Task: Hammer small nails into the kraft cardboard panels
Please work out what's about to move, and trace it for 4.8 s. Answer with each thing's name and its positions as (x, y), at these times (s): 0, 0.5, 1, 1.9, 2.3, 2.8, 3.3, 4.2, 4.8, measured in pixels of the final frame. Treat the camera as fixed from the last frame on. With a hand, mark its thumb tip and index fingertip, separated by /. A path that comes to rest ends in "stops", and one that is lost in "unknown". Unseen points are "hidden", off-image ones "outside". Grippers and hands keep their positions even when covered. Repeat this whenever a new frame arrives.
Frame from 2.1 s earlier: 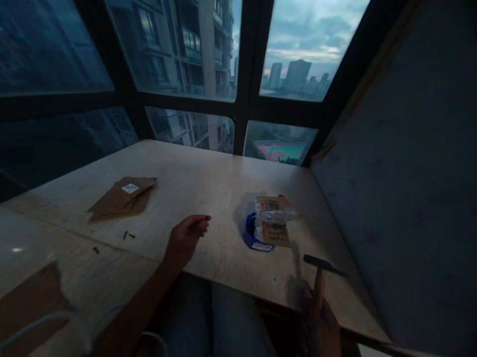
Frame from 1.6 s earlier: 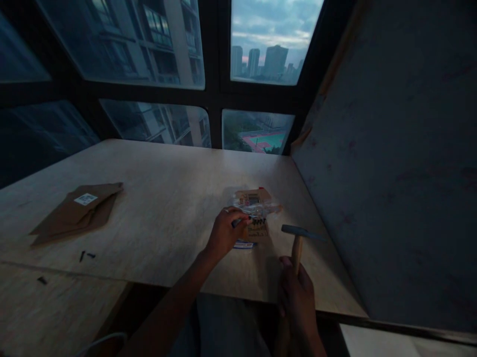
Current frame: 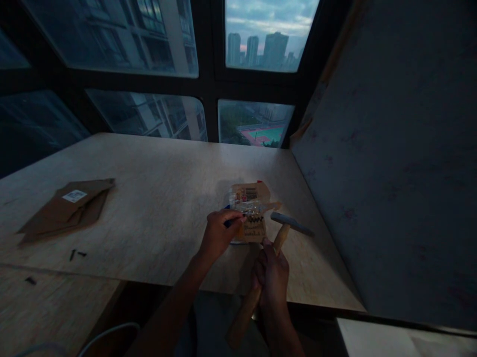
wooden-handled hammer: (277, 245) (277, 242) (276, 241) (275, 242) (292, 241) (280, 227) (276, 221) (268, 225) (270, 224)
right hand: (267, 237)/(267, 254) (266, 235)/(266, 248) (264, 236)/(266, 250) (263, 236)/(267, 251) (283, 238)/(276, 241) (279, 237)/(271, 237) (275, 232)/(269, 235) (271, 235)/(265, 237) (268, 233)/(263, 234)

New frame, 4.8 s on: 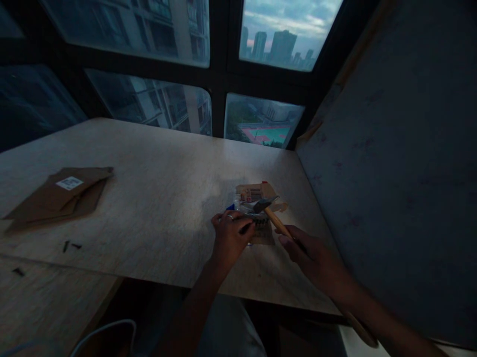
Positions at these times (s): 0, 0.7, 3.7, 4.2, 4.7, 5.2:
wooden-handled hammer: (281, 227) (288, 226) hidden hidden (268, 282) (302, 260)
small black nail: (66, 246) (66, 246) hidden (47, 244) (114, 262) (235, 216)
right hand: (280, 237)/(272, 237) (285, 237)/(280, 244) unknown

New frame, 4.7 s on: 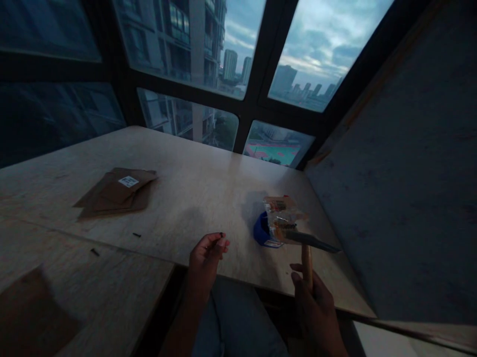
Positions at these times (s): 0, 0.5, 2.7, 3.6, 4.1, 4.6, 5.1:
wooden-handled hammer: (308, 268) (329, 255) (322, 233) (317, 228) (317, 227) (315, 229) (313, 234)
small black nail: (223, 235) (293, 213) (298, 212) (293, 214) (293, 214) (294, 214) hidden
left hand: (225, 239)/(224, 237) (279, 220)/(280, 219) (274, 224)/(280, 225) (277, 225)/(280, 227) (277, 225)/(280, 226) (279, 227)/(281, 227) (285, 228)/(286, 224)
right hand: (294, 272)/(291, 269) (319, 258)/(313, 257) (320, 236)/(307, 236) (319, 237)/(307, 242) (320, 237)/(311, 242) (316, 236)/(308, 243) (305, 234)/(300, 236)

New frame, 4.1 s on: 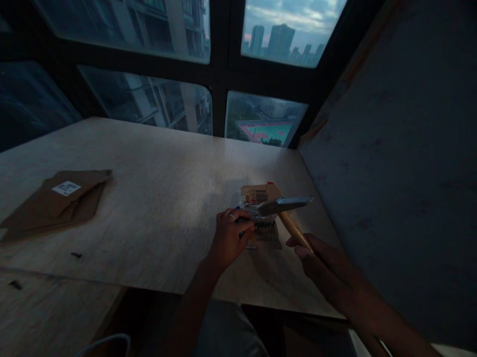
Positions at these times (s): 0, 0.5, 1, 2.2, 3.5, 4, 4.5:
wooden-handled hammer: (297, 233) (297, 233) (296, 236) (294, 239) (266, 301) (271, 299) (276, 298)
small black nail: (16, 285) (16, 285) (16, 285) (16, 285) (16, 285) (30, 274) (43, 264)
left hand: (252, 227)/(256, 228) (255, 229)/(258, 228) (263, 230)/(264, 224) (261, 228)/(263, 225) outside unknown
right hand: (298, 251)/(289, 253) (295, 246)/(287, 252) (285, 239)/(282, 238) (280, 238)/(278, 235) (246, 326)/(251, 301) unknown

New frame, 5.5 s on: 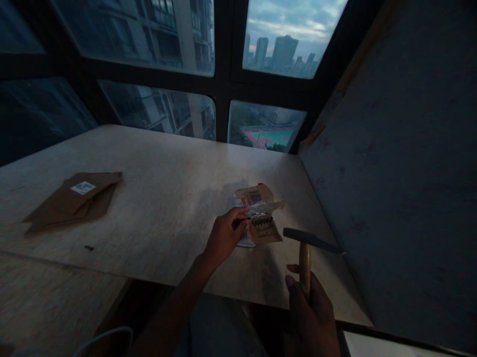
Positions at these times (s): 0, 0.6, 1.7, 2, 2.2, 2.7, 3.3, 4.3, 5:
wooden-handled hammer: (305, 269) hidden (302, 236) (288, 238) (281, 239) (303, 232) (290, 237) (290, 239) (291, 243)
left hand: (248, 220)/(250, 212) (250, 225)/(252, 214) (251, 227)/(254, 220) (250, 228)/(251, 217) (248, 228)/(250, 217) (251, 227)/(251, 212) (256, 227)/(259, 213) (249, 228)/(250, 224) (249, 230)/(253, 230)

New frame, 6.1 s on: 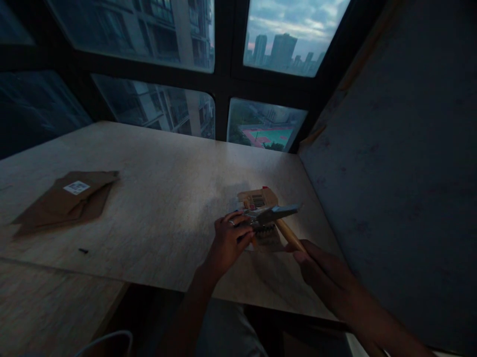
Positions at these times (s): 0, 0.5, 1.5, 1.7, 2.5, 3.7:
wooden-handled hammer: (293, 239) (297, 237) (290, 246) (290, 246) (299, 253) (310, 269)
left hand: (251, 232)/(255, 232) (253, 232)/(253, 230) (258, 235)/(259, 232) (259, 235)/(259, 232) (232, 241)/(230, 226) (76, 256)/(84, 256)
right hand: (295, 254)/(286, 258) (286, 242)/(283, 235) (279, 248)/(275, 254) (279, 247)/(276, 256) (287, 256)/(282, 251) (294, 272)/(294, 272)

